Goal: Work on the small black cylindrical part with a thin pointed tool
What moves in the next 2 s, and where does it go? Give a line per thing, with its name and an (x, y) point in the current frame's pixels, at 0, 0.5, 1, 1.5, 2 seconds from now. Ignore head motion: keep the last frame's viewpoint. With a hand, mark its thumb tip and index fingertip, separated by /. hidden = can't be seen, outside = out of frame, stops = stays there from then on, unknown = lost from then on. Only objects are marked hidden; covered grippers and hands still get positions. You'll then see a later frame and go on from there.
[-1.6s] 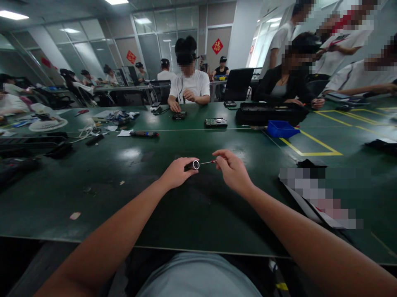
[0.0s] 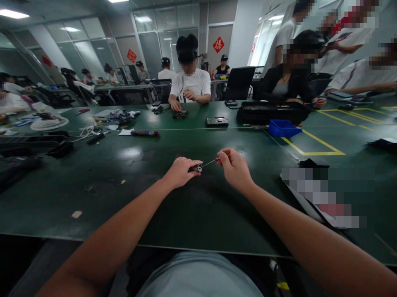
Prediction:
small black cylindrical part: (196, 168) (197, 170) (187, 154) (197, 167) hidden
left hand: (200, 174)/(203, 163) (200, 175)/(203, 165) (193, 157)/(193, 151) (202, 169)/(205, 165) (209, 177)/(208, 173)

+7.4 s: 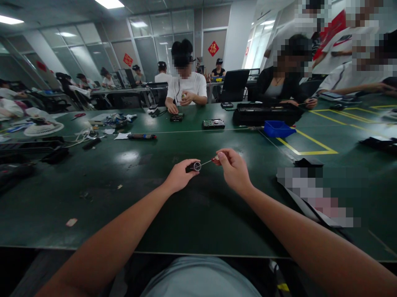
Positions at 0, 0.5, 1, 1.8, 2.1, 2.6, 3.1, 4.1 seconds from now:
right hand: (219, 153)/(216, 154) (221, 151)/(218, 153) (216, 152)/(218, 158) (216, 158)/(213, 162) (217, 157)/(215, 153) (217, 155)/(217, 154) (223, 149)/(220, 157) (219, 152)/(216, 156)

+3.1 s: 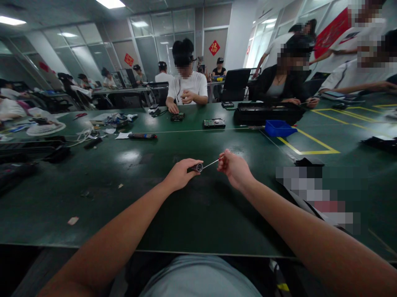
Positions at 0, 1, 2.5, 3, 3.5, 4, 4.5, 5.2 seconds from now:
right hand: (223, 149)/(220, 157) (219, 151)/(216, 155) (216, 154)/(216, 149) (217, 153)/(212, 152) (217, 150)/(214, 155) (223, 147)/(222, 155) (221, 147)/(218, 153) (221, 150)/(218, 156)

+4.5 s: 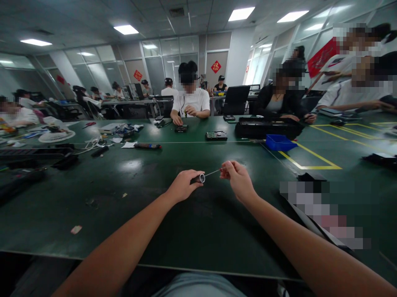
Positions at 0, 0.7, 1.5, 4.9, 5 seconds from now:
left hand: (202, 184)/(206, 174) (199, 183)/(203, 174) (211, 182)/(213, 181) unknown
right hand: (225, 161)/(222, 166) (225, 164)/(222, 169) (236, 159)/(231, 163) (224, 165)/(220, 168) (224, 165)/(220, 169)

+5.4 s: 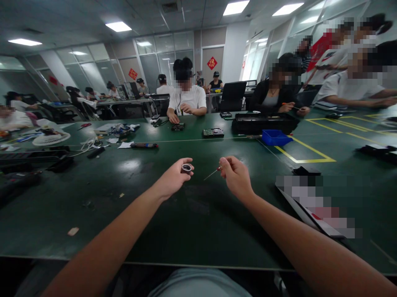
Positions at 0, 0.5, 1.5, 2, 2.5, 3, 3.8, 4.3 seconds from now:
thin red-handled screwdriver: (217, 170) (216, 170) (210, 172) (209, 171) (211, 170) (210, 169) (214, 167) (212, 170)
small black cylindrical part: (186, 169) (195, 176) stops
left hand: (190, 178)/(193, 161) (199, 182)/(203, 168) stops
right hand: (221, 159)/(219, 166) (224, 159)/(219, 162) (209, 168)/(219, 177) (212, 170)/(208, 169) (216, 165)/(211, 165) (215, 163)/(211, 166) (220, 158)/(218, 163) (214, 164)/(215, 169)

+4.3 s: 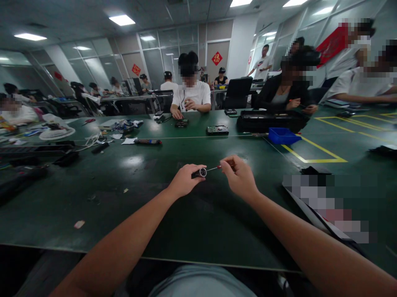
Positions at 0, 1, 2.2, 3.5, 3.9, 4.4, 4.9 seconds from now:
small black cylindrical part: (200, 173) (199, 172) (201, 173) (200, 175) (199, 175) (194, 165) (200, 174)
left hand: (204, 179)/(207, 167) (203, 177)/(206, 166) (205, 178)/(207, 167) (203, 180)/(206, 169) (203, 180)/(206, 169) (198, 168)/(197, 158) (205, 175)/(207, 171)

